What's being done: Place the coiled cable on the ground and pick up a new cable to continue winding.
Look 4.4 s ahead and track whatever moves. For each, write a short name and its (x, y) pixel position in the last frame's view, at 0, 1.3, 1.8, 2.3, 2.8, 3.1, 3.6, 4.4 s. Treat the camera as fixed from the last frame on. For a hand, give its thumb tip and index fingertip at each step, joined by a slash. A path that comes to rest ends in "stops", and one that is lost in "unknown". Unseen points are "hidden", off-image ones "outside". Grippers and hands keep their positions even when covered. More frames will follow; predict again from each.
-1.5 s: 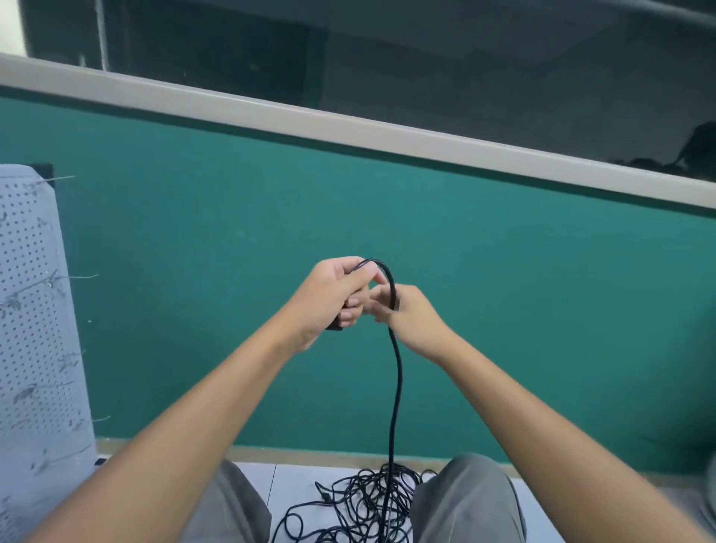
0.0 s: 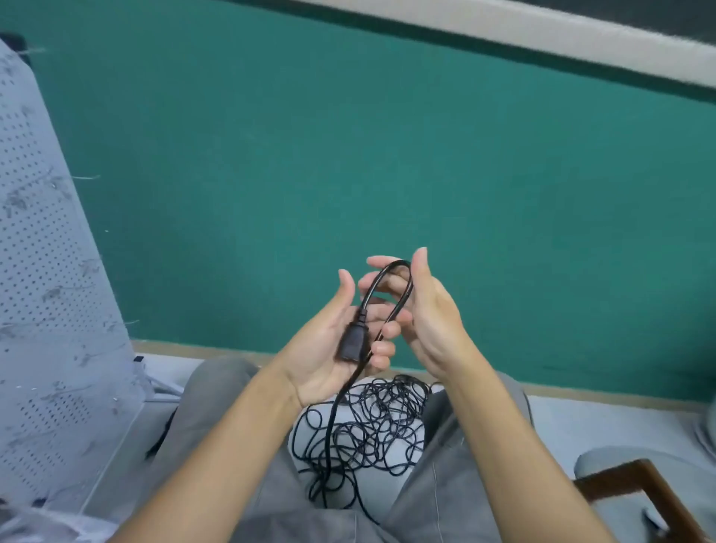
black power cable: (371, 297) (263, 352) (282, 370) (283, 363) (275, 376) (280, 378) (290, 388) (276, 377)
left hand: (353, 268)/(407, 314) (254, 326)/(269, 357) (290, 366)/(296, 386) (290, 368)/(297, 389) (298, 366)/(306, 386) (303, 366)/(300, 393) (272, 358)/(326, 375) (268, 347)/(283, 382)
right hand: (418, 246)/(370, 264) (317, 379)/(303, 372) (312, 372)/(317, 369) (309, 376)/(313, 375) (295, 351)/(302, 356) (296, 348)/(307, 338) (312, 352)/(296, 348) (300, 352)/(285, 346)

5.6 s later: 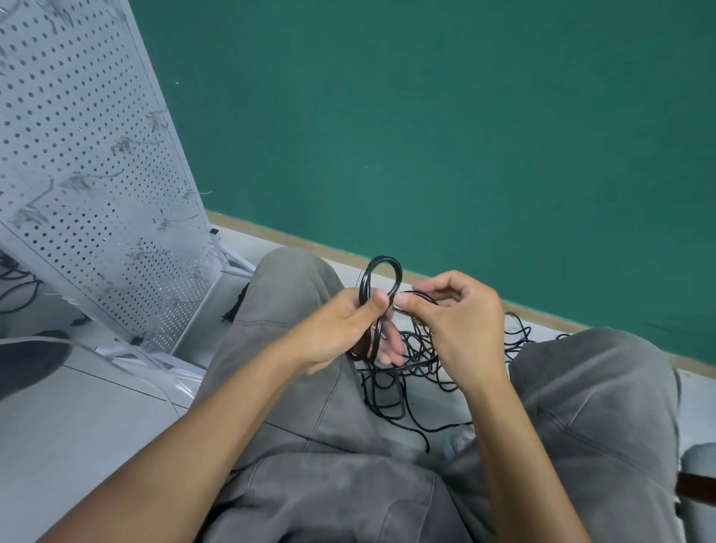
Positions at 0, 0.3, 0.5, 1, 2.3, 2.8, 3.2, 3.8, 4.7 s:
black power cable: (367, 296) (355, 295) (339, 284) (367, 313) (383, 343) (384, 324) (391, 306) (381, 283) (322, 232)
left hand: (400, 293)/(400, 323) (400, 297)/(383, 315) (381, 276)/(356, 298) (411, 334)/(426, 308) (433, 343)/(433, 353) (431, 342)/(433, 340) (431, 322)/(416, 336) (417, 288)/(398, 308) (338, 210)/(340, 249)
right hand: (392, 296)/(413, 292) (409, 294)/(411, 291) (404, 309)/(407, 305) (400, 308)/(401, 298) (406, 288)/(411, 318) (416, 285)/(393, 284) (436, 283)/(406, 273) (437, 265)/(397, 262) (367, 327)/(345, 310)

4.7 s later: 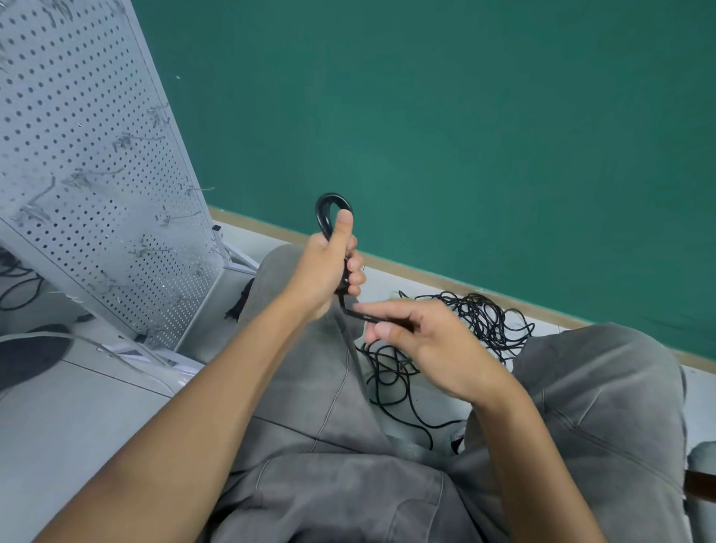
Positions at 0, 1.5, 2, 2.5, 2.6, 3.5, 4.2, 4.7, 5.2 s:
black power cable: (329, 230) (391, 281) (403, 300) (348, 253) (337, 250) (359, 261) (392, 288) (383, 283) (397, 296)
left hand: (345, 207)/(347, 247) (432, 290)/(423, 302) (442, 318)/(433, 324) (386, 243)/(370, 267) (369, 231)/(356, 258) (387, 250)/(377, 271) (437, 284)/(414, 311) (427, 296)/(398, 300) (441, 317)/(434, 307)
right hand: (375, 326)/(352, 309) (430, 293)/(431, 291) (429, 283)/(432, 290) (410, 293)/(374, 307) (387, 303)/(365, 310) (400, 317)/(380, 305) (422, 297)/(430, 307) (434, 315)/(432, 312) (438, 286)/(432, 285)

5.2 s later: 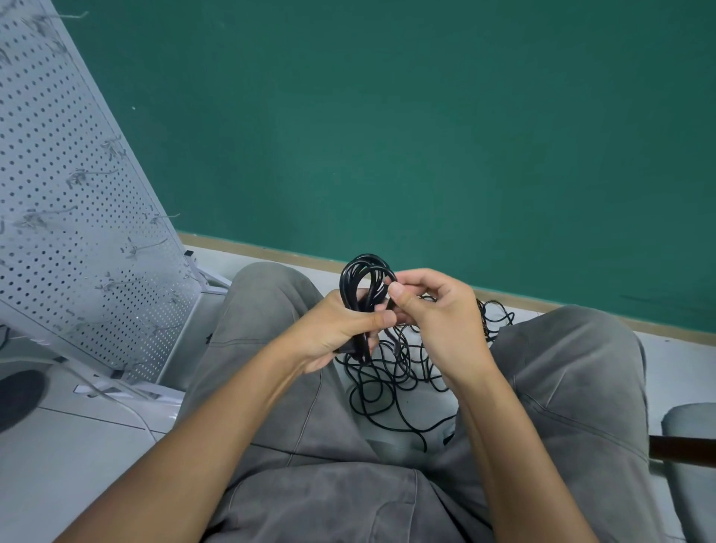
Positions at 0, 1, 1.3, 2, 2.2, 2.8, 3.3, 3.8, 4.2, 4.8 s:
black power cable: (358, 302) (302, 276) (290, 273) (357, 295) (364, 305) (324, 271) (356, 249) outside hidden outside
left hand: (401, 318)/(398, 309) (313, 241)/(316, 275) (301, 242)/(307, 271) (381, 276)/(379, 326) (399, 300)/(392, 328) (362, 261)/(334, 282) (392, 243)/(381, 252) outside unknown
right hand: (394, 289)/(389, 288) (361, 304)/(337, 334) (340, 370)/(349, 374) (368, 321)/(400, 300) (385, 313)/(403, 306) (408, 380)/(397, 382) (545, 139)/(532, 133) unknown

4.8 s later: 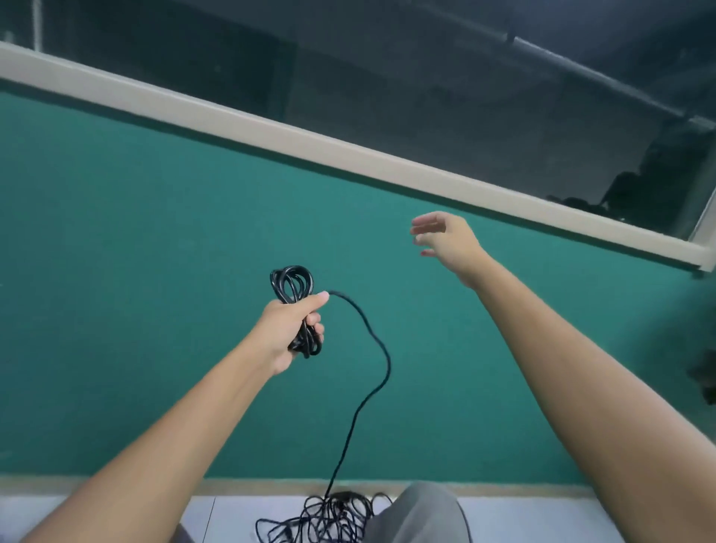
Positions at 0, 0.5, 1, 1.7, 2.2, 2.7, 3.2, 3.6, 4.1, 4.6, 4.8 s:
black power cable: (298, 302) (249, 391) (197, 470) (193, 519) (200, 522) (200, 513) (163, 495) (167, 488) (213, 501) (233, 516) (227, 512)
left hand: (329, 298)/(314, 307) (286, 383)/(262, 398) (234, 455)/(207, 474) (233, 524)/(207, 536) (237, 518)/(245, 507) (233, 495)/(230, 526) (169, 461)/(170, 482) (185, 459)/(188, 480) (239, 475)/(235, 515) (258, 498)/(255, 532) (254, 501)/(241, 522)
right hand: (423, 241)/(414, 228) (299, 392)/(287, 389) (258, 469)/(253, 470) (238, 482)/(238, 484) (223, 489)/(230, 489) (236, 469)/(224, 500) (216, 510)/outside (198, 536)/outside (251, 522)/(239, 512) (267, 509)/(271, 496) (269, 518)/(267, 510)

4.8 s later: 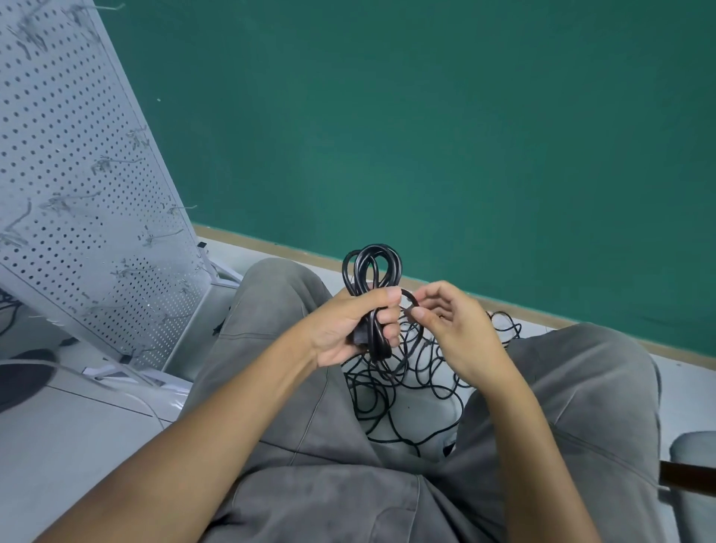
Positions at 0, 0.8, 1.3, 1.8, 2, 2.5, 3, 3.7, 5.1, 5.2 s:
black power cable: (373, 294) (380, 307) (378, 301) (311, 264) (311, 263) (359, 282) (383, 302) (372, 296) (390, 327) (393, 325)
left hand: (402, 292)/(388, 308) (408, 315)/(418, 303) (408, 309)/(413, 319) (316, 232)/(323, 253) (320, 236)/(326, 253) (388, 277)/(382, 296) (404, 288)/(417, 317) (407, 304)/(398, 314) (422, 350)/(424, 351) (424, 349)/(426, 350)
right hand: (415, 311)/(413, 304) (411, 291)/(410, 294) (408, 278)/(410, 299) (358, 311)/(336, 365) (329, 344)/(352, 371) (385, 314)/(380, 329) (411, 304)/(417, 294) (420, 309)/(414, 299) (414, 280)/(402, 303) (415, 276)/(399, 295)

